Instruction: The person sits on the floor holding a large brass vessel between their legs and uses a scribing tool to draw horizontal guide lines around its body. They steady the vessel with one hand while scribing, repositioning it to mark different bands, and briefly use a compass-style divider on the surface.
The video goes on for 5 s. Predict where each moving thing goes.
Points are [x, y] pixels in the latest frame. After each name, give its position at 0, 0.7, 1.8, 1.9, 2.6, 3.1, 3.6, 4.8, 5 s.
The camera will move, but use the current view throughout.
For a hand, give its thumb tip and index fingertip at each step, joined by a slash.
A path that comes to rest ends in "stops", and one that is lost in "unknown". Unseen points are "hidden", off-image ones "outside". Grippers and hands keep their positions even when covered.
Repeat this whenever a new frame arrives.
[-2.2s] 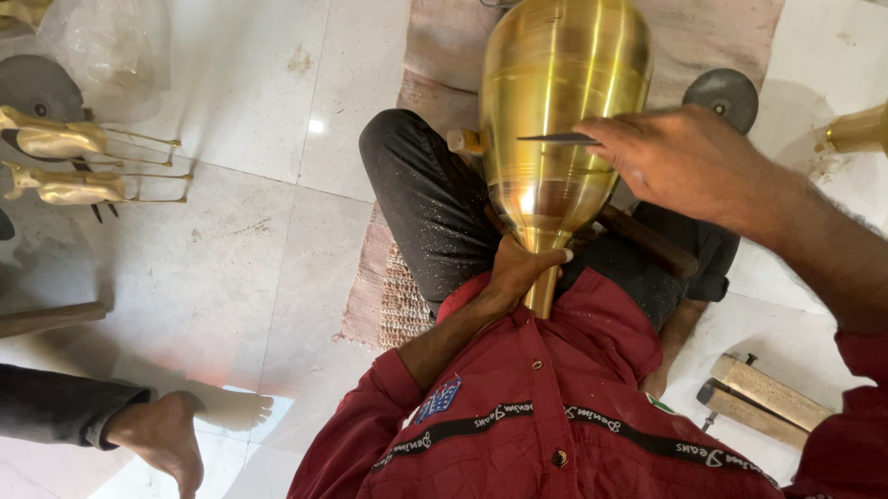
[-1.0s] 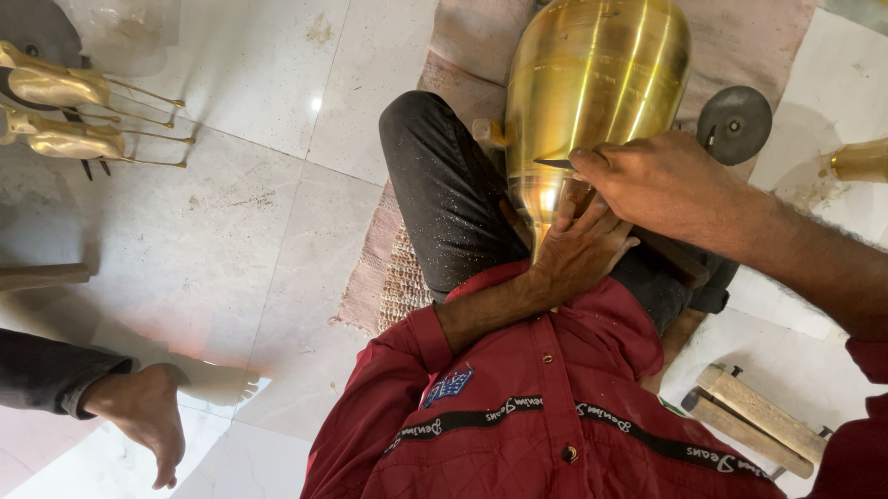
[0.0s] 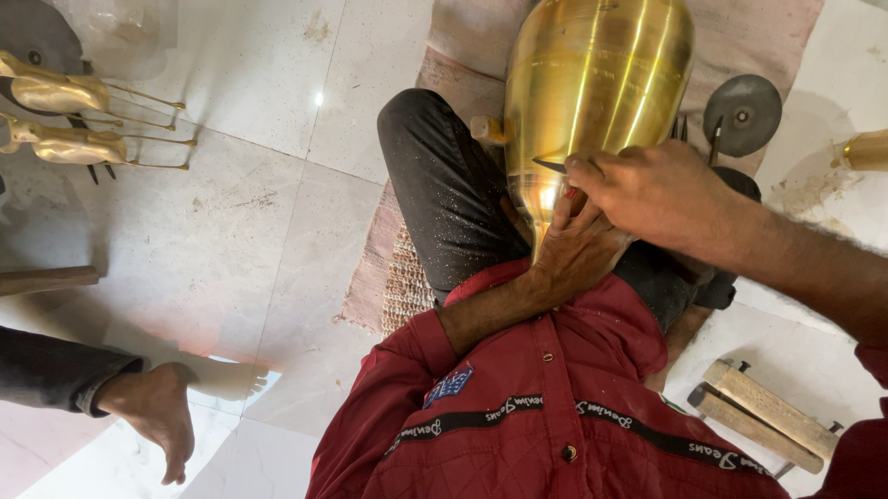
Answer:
large brass vessel: [587, 108] [587, 108] [582, 127] [579, 129] [583, 128] [582, 122] [582, 119] [573, 129] [572, 131]
large steel divider: [583, 173] [588, 157] [704, 174] [703, 178] [656, 169] [639, 165] [633, 160] [630, 197] [629, 199]
left hand: [629, 232]/[639, 210] [632, 236]/[633, 209] [588, 251]/[535, 208] [584, 255]/[556, 222] [576, 210]/[509, 153] [593, 181]/[537, 117] [589, 181]/[545, 118] [580, 174]/[588, 168] [578, 177]/[585, 171]
right hand: [594, 176]/[581, 154] [596, 176]/[588, 150] [712, 174]/[713, 156] [711, 179]/[710, 164] [664, 172]/[673, 142] [648, 176]/[657, 147] [643, 170]/[648, 140] [653, 218]/[656, 205] [656, 215]/[659, 204]

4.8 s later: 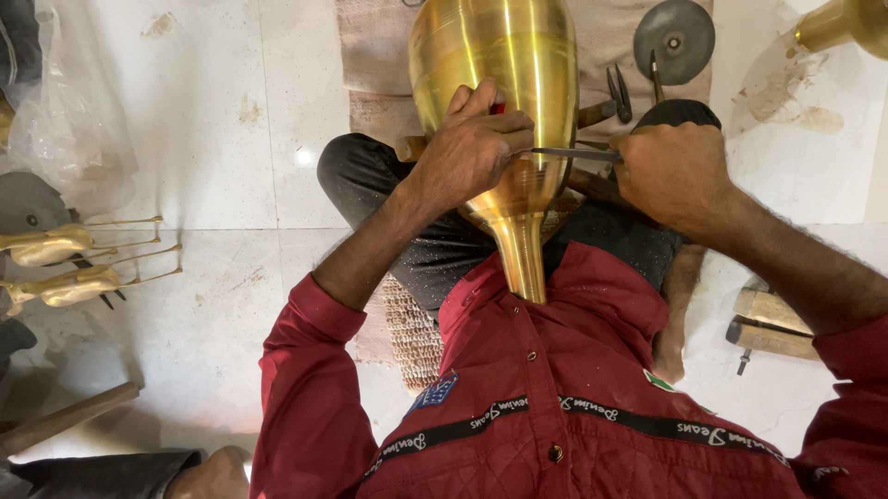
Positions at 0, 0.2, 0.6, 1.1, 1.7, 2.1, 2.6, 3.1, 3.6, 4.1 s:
large brass vessel: [499, 108] [499, 110] [500, 109] [500, 109] [500, 110] [501, 108] [501, 106] [504, 110] [509, 113] [518, 110]
large steel divider: [590, 154] [588, 156] [588, 161] [588, 157] [588, 158] [587, 165] [583, 155] [682, 119] [663, 141] [646, 152]
left hand: [524, 150]/[529, 141] [523, 153]/[527, 145] [526, 157]/[528, 145] [525, 153]/[526, 144] [525, 153]/[527, 143] [530, 157]/[532, 142] [522, 157]/[526, 140] [561, 230]/[540, 217] [548, 226]/[560, 206] [541, 226]/[567, 203]
right hand: [621, 167]/[620, 152] [622, 163]/[622, 150] [617, 170]/[621, 160] [621, 170]/[621, 159] [616, 173]/[621, 163] [616, 170]/[622, 161] [613, 172]/[618, 163] [672, 128]/[663, 122] [668, 146]/[653, 134] [661, 152]/[648, 137]

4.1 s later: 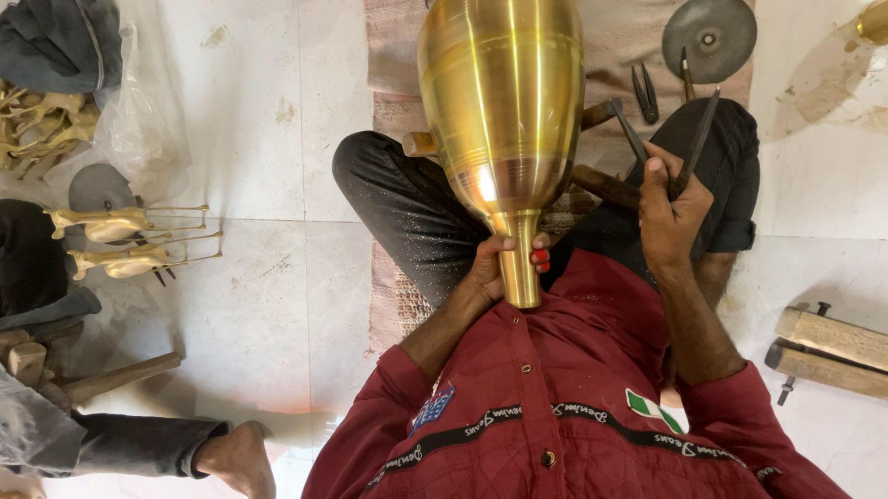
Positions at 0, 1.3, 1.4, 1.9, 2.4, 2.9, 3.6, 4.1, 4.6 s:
large brass vessel: [504, 114] [519, 92] [521, 91] [534, 79] [513, 85] [505, 93] [503, 90] [505, 87] [501, 77]
large steel divider: [670, 161] [719, 69] [677, 65] [624, 34] stops
wooden-handled scribing tool: [688, 83] [688, 83] [688, 83] [688, 83] [714, 55] [641, 139] [594, 127] [594, 125] [585, 139]
left hand: [521, 228]/[556, 207] [561, 221]/[541, 206] [566, 219]/[556, 209] [579, 222]/[574, 213] [541, 220]/[559, 208] [528, 220]/[559, 224] [528, 220]/[560, 222] [529, 223]/[562, 227] [531, 210]/[562, 207]
right hand: [653, 157]/[644, 142] [722, 6]/[698, 26] outside/[674, 7] outside [686, 8]/outside [627, 94]/[598, 106] [542, 107]/[539, 104] [540, 111]/[541, 90] [533, 97]/[533, 77]

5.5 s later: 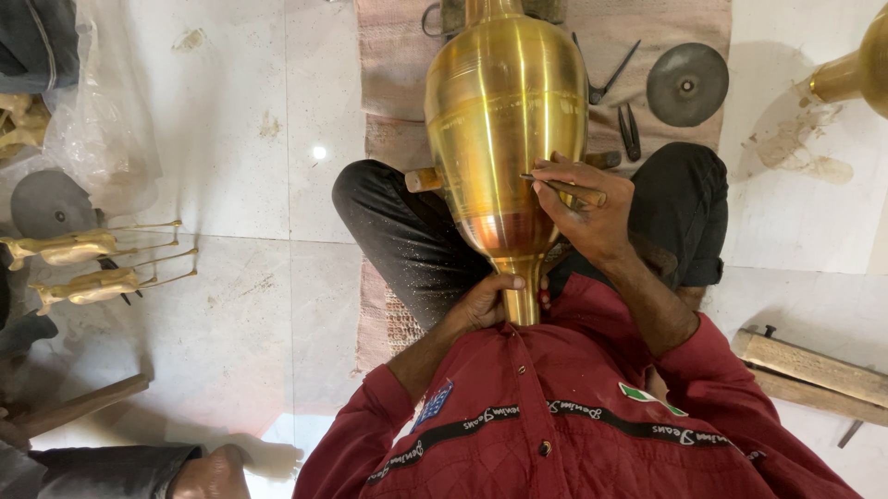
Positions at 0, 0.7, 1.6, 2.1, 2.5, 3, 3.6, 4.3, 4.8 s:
wooden-handled scribing tool: [566, 189] [563, 190] [565, 207] [597, 177] [596, 175] [590, 185] [579, 185] [572, 185] [570, 192]
left hand: [531, 275]/[557, 270] [528, 276]/[554, 267] [532, 270]/[561, 266] [532, 263]/[555, 250] [542, 266]/[533, 246] [546, 270]/[497, 254] [536, 272]/[534, 257] stops
right hand: [539, 185]/[539, 172] [537, 186]/[534, 175] [537, 201]/[536, 191] [574, 172]/[574, 164] [572, 171]/[576, 163] [566, 181]/[569, 172] [555, 183]/[554, 172] [548, 183]/[546, 169] [547, 188]/[545, 180]

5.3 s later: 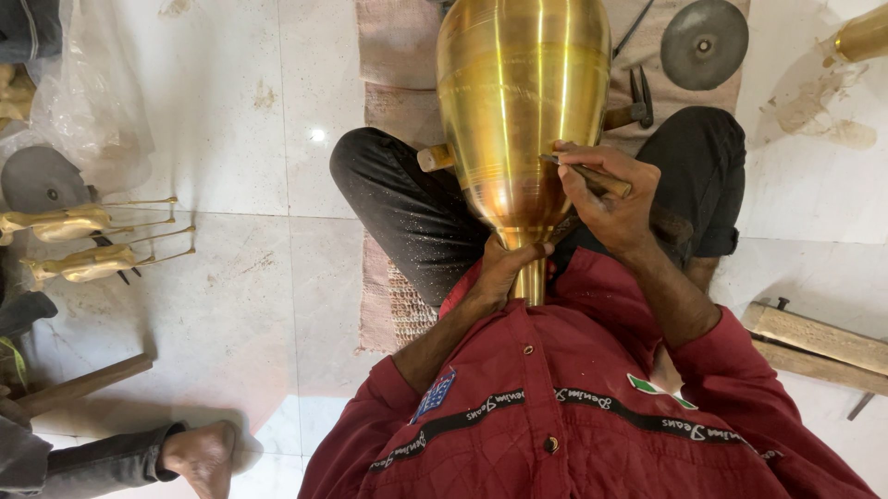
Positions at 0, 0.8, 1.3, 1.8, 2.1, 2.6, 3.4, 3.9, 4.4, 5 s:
wooden-handled scribing tool: [588, 173] [624, 149] [625, 147] [622, 143] [620, 147] [586, 135] [577, 141] [579, 157] [624, 135] [630, 136]
right hand: [563, 167]/[562, 156] [601, 142]/[601, 135] [604, 140]/[606, 133] [600, 136]/[604, 127] [601, 141]/[603, 133] [557, 134]/[556, 122] [550, 139]/[548, 127] [553, 156]/[552, 143] [605, 126]/[604, 120] [614, 128]/[613, 121]

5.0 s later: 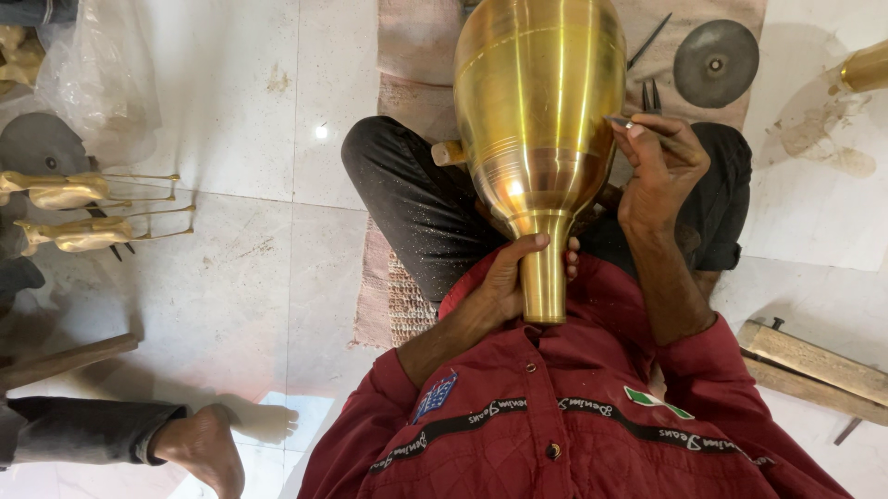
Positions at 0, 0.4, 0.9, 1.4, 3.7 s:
large brass vessel: [540, 101] [539, 108] [545, 106] [545, 106] [581, 111]
wooden-handled scribing tool: [653, 136] [646, 136] [614, 127] [609, 126] [753, 257]
left hand: [547, 235]/[570, 235] [567, 242]/[564, 238] [584, 243]/[570, 226] [582, 245]/[570, 232] outside
right hand: [637, 127]/[636, 120] [628, 130]/[626, 122] [586, 125]/[586, 112] [584, 124]/[582, 111] [740, 244]/[708, 227]

